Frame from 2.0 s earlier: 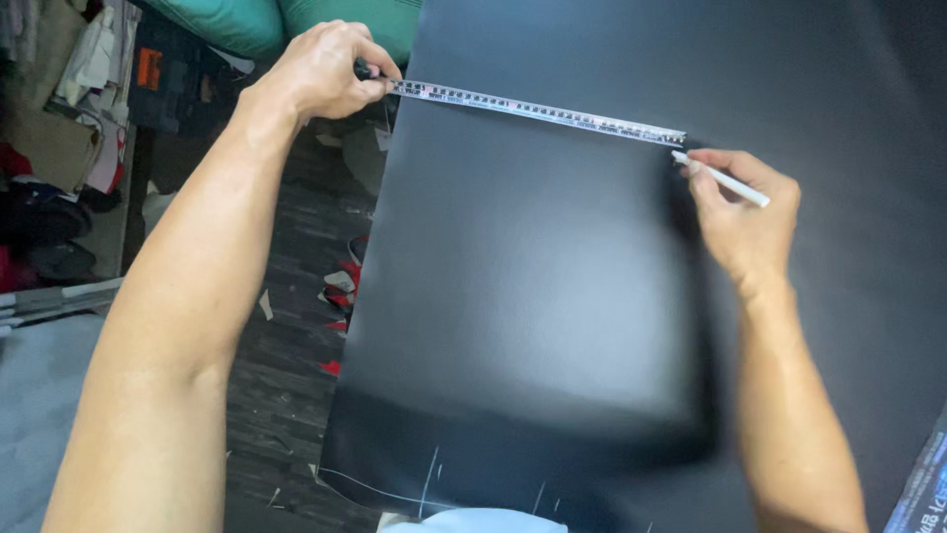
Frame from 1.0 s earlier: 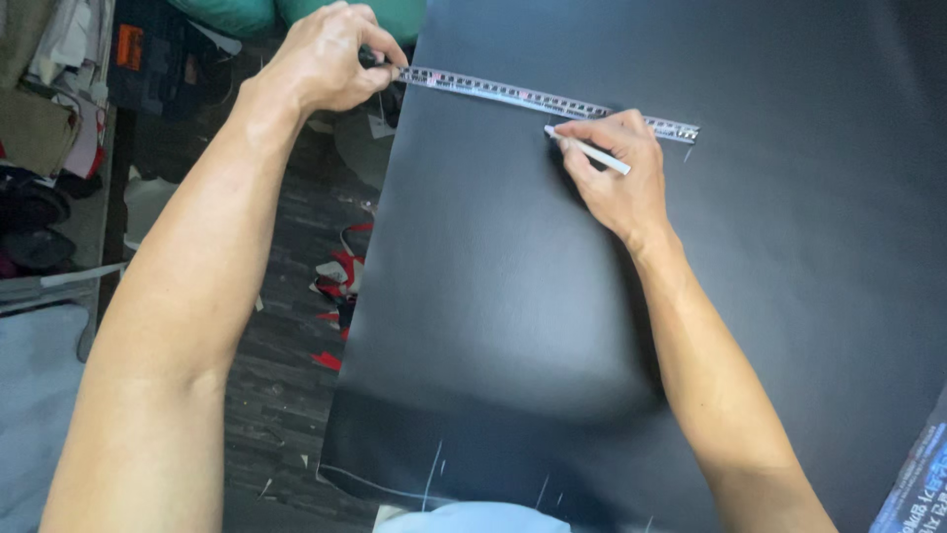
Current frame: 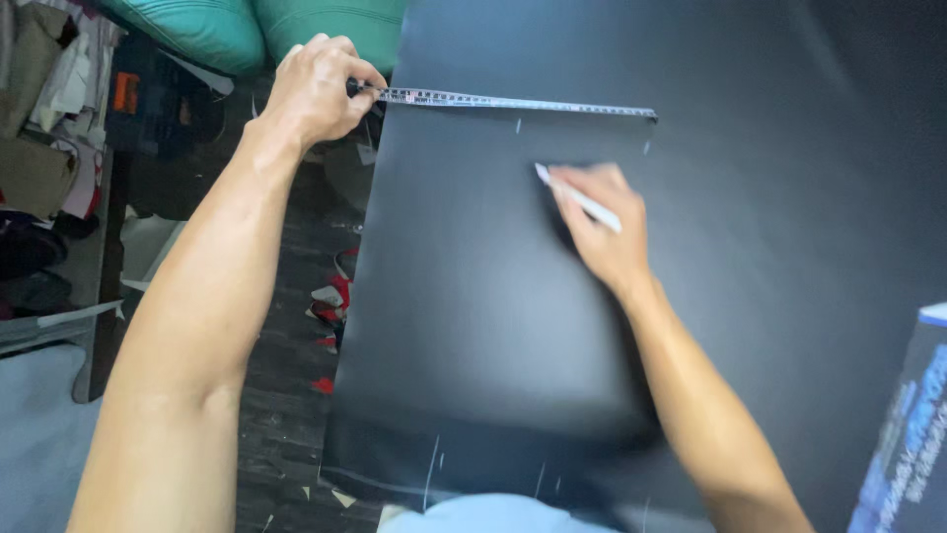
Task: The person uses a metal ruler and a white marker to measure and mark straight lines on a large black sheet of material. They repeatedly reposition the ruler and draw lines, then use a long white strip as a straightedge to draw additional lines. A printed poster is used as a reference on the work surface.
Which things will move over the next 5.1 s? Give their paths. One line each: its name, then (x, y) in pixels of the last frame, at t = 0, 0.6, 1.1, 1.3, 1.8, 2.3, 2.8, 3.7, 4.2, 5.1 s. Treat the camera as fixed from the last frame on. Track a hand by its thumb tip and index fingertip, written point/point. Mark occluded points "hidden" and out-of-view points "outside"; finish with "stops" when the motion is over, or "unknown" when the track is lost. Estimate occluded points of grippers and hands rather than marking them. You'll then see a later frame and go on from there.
black tape measure with metal blade: (500, 102) (740, 162) (763, 150) (755, 158) (749, 159) (759, 159) (766, 148) (754, 157) stops
white marking pencil: (580, 198) (817, 487) outside outside outside outside outside outside outside (849, 198)
left hand: (373, 92)/(378, 84) (621, 120)/(632, 125) (632, 129)/(640, 127) (625, 138)/(633, 134) (624, 139)/(633, 133) (633, 138)/(643, 132) (640, 134)/(645, 127) (642, 144)/(649, 132) stops
right hand: (561, 195)/(558, 176) (794, 459)/(795, 441) outside outside outside outside outside outside/(945, 209) outside/(946, 208) (823, 192)/(822, 179)

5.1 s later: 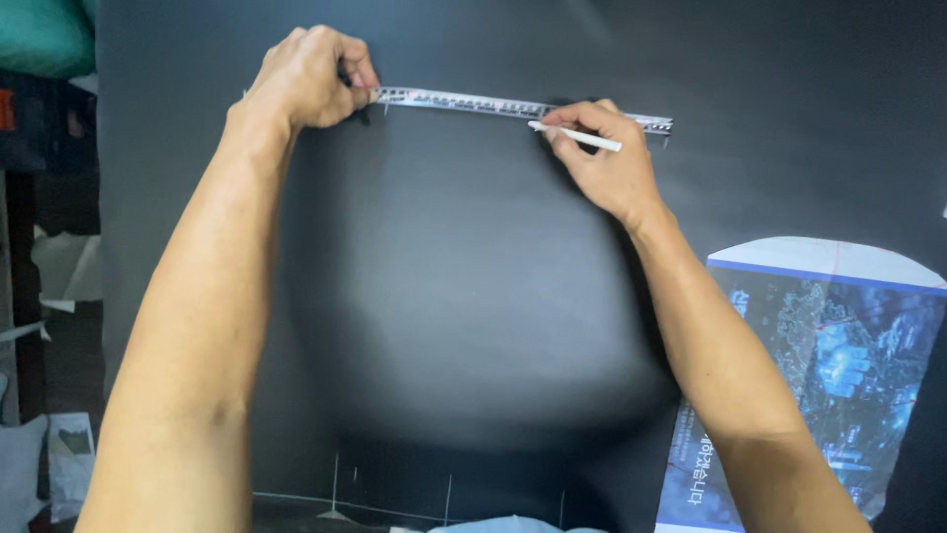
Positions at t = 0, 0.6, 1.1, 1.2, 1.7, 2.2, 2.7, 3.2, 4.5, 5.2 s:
black tape measure with metal blade: (503, 107) (509, 106) (500, 121) (502, 187) (462, 467) (456, 512) (459, 505) (463, 506) (463, 495) (464, 491)
white marking pencil: (576, 136) (575, 140) (606, 298) (656, 372) outside outside outside outside outside outside
left hand: (363, 97)/(370, 86) (363, 95)/(368, 82) (371, 131)/(374, 120) (364, 202)/(367, 194) (327, 470)/(327, 463) (338, 488)/(338, 486) stops
right hand: (548, 133)/(547, 118) (549, 142)/(548, 128) (586, 300)/(581, 280) (634, 368)/(630, 348) (674, 512)/(675, 483) outside/(615, 506) outside/(612, 509) (615, 531)/(622, 503) outside outside

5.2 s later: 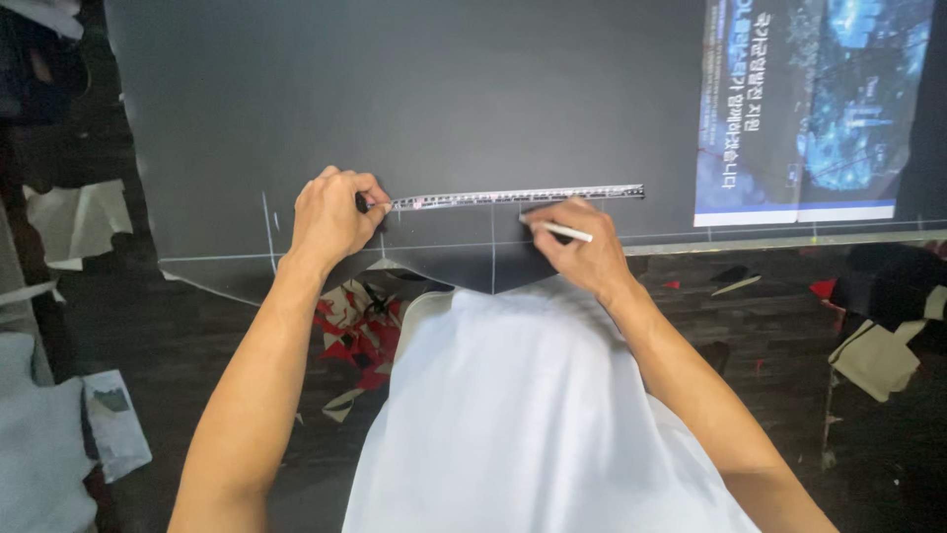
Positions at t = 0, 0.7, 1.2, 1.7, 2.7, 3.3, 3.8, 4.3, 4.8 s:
black tape measure with metal blade: (503, 195) (502, 194) (500, 187) (500, 188) (500, 189) (508, 203) (634, 172) (794, 118) (808, 133)
white marking pencil: (558, 228) (687, 219) (691, 217) (688, 217) (691, 217) (798, 201) outside outside outside
left hand: (383, 210)/(382, 203) (386, 204)/(384, 200) (386, 203)/(383, 198) (387, 207)/(384, 201) (388, 206)/(388, 199) (412, 225)/(410, 217) (780, 153)/(762, 114) outside outside
right hand: (536, 229)/(528, 217) (662, 210)/(663, 199) (664, 215)/(661, 204) (661, 216)/(660, 205) (665, 213)/(665, 201) (787, 180)/(781, 157) outside outside outside

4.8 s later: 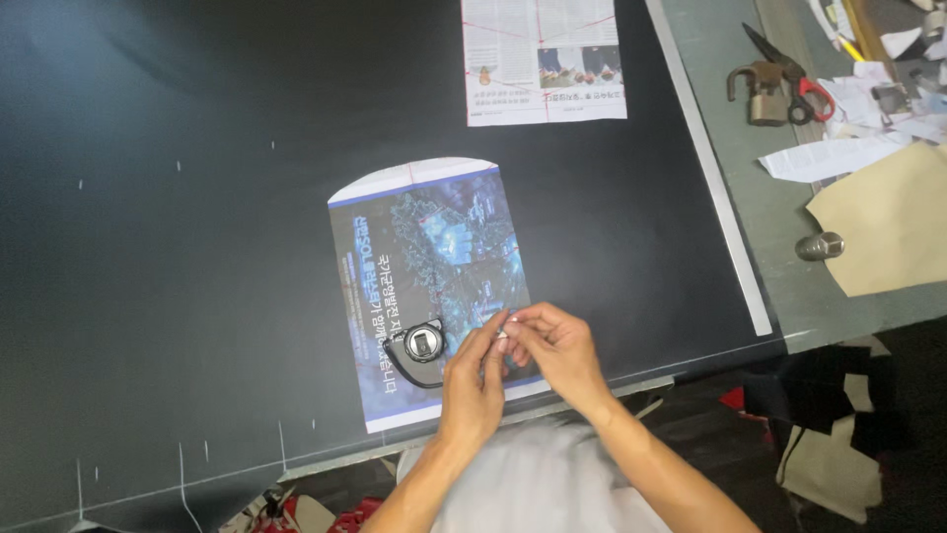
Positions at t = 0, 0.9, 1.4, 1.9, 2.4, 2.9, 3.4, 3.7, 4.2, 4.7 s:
white marking pencil: (506, 329) (507, 326) (507, 355) (487, 356) (498, 343) (503, 341) (511, 351) (509, 350) (486, 365) (504, 368)
left hand: (501, 349)/(506, 315) (507, 332)/(508, 321) (492, 339)/(494, 329) (480, 343)/(485, 321) (498, 351)/(499, 329) (504, 352)/(502, 332) (512, 359)/(511, 342) (509, 357)/(511, 343) (473, 346)/(481, 336) (488, 352)/(491, 340)
right hand: (512, 329)/(506, 326) (515, 374)/(505, 338) (510, 370)/(508, 332) (526, 338)/(516, 320) (512, 337)/(503, 331) (514, 343)/(506, 342) (513, 350)/(509, 358) (512, 355)/(510, 360) (499, 375)/(491, 357) (508, 380)/(506, 371)

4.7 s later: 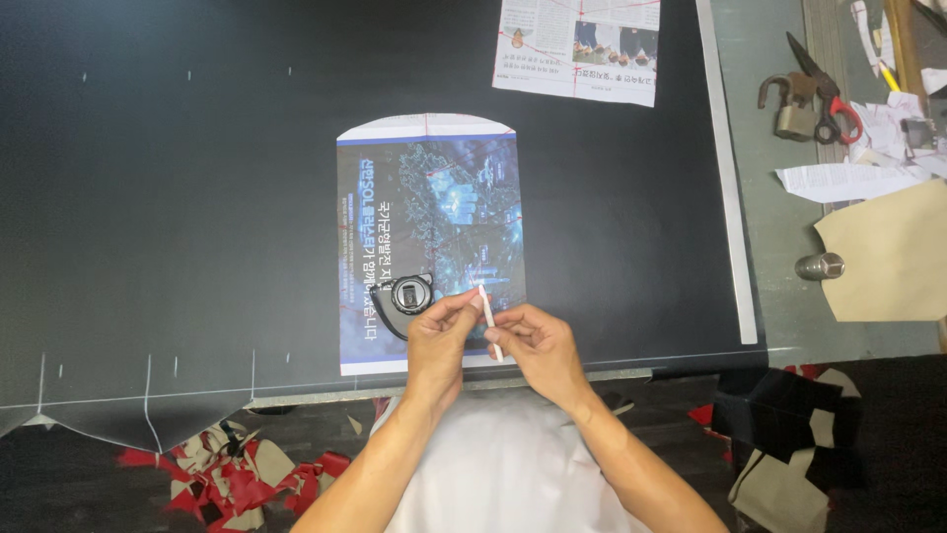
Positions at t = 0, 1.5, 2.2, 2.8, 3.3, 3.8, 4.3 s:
white marking pencil: (490, 323) (502, 316) (499, 313) (537, 298) (503, 337) (499, 349) (519, 321)
small pinkish-white scrap of pencil wrapper: hidden hidden hidden (333, 302) (199, 396) stops
left hand: (476, 304)/(481, 294) (481, 300)/(488, 292) (463, 292)/(467, 286) (332, 324)/(324, 306) (463, 350)/(467, 350) (470, 361)/(471, 365) (476, 398)/(474, 377)
right hand: (491, 335)/(491, 326) (504, 323)/(499, 308) (517, 322)/(504, 331) (536, 298)/(525, 292) (477, 350)/(468, 331) (471, 363)/(461, 357) (511, 323)/(489, 300)

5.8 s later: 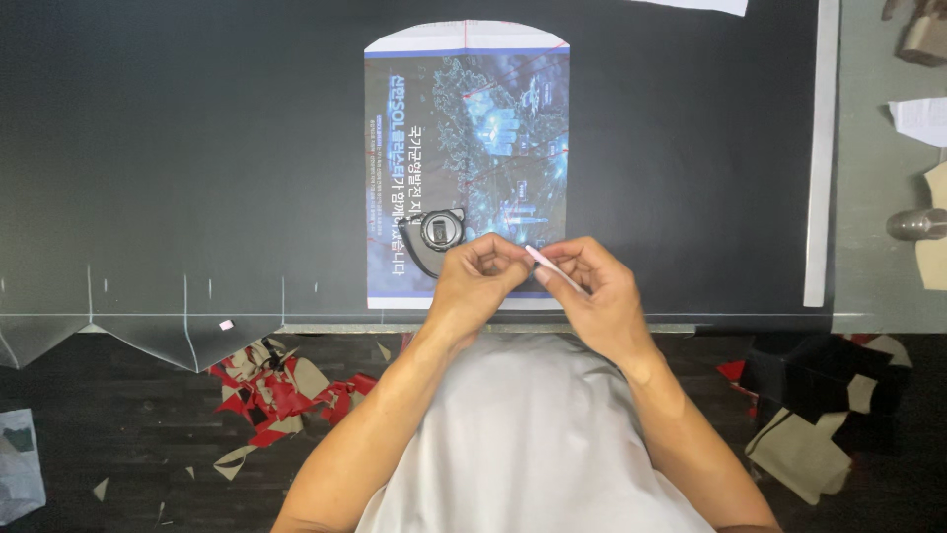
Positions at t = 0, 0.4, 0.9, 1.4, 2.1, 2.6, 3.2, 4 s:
white marking pencil: (555, 271) (566, 273) (553, 260) (559, 260) (569, 276) (570, 257) (581, 245) (591, 239)
left hand: (528, 262)/(529, 260) (529, 270)/(529, 267) (521, 272)/(521, 263) (494, 266)/(493, 258) (457, 261)/(454, 254) (445, 260)/(442, 255) (428, 253)/(423, 248) (411, 261)/(406, 256)
right hand: (543, 269)/(542, 253) (543, 265)/(543, 255) (552, 261)/(548, 250) (560, 262)/(550, 252) (559, 252)/(547, 250) (561, 258)/(556, 245) (577, 251)/(570, 235) (590, 243)/(589, 233)

